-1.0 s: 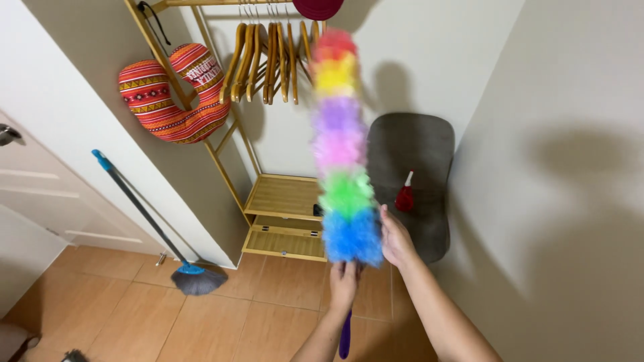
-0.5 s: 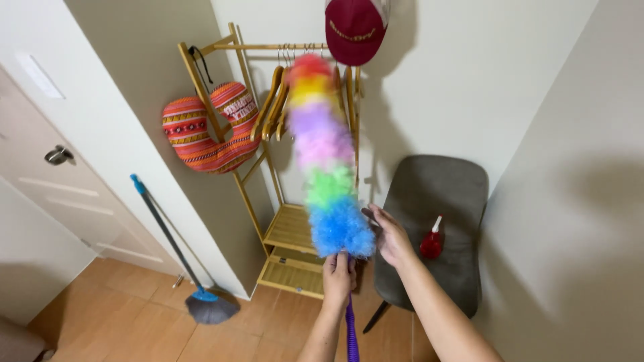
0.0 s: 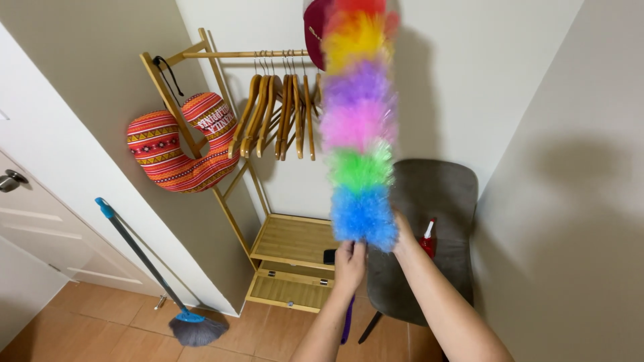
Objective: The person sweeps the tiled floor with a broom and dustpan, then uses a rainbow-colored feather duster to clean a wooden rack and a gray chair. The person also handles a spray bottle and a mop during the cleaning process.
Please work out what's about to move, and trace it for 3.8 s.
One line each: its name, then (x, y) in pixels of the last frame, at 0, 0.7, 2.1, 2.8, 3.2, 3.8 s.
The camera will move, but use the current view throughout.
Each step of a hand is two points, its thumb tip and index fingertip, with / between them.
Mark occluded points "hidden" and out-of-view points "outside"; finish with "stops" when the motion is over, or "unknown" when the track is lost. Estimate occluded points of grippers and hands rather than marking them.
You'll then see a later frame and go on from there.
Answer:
rainbow feather duster: (360, 146) (416, 214) (409, 262) (434, 277) (389, 318) outside
red spray bottle: (427, 241) (427, 241) (434, 241) (471, 298) (437, 311) outside
left hand: (363, 240)/(367, 247) (407, 268)/(404, 269) (398, 308)/(394, 315) (411, 315)/(406, 319) outside outside
right hand: (379, 203)/(367, 202) (444, 239)/(441, 232) (433, 228)/(436, 226) (481, 281)/(479, 279) (448, 296)/(445, 293) outside

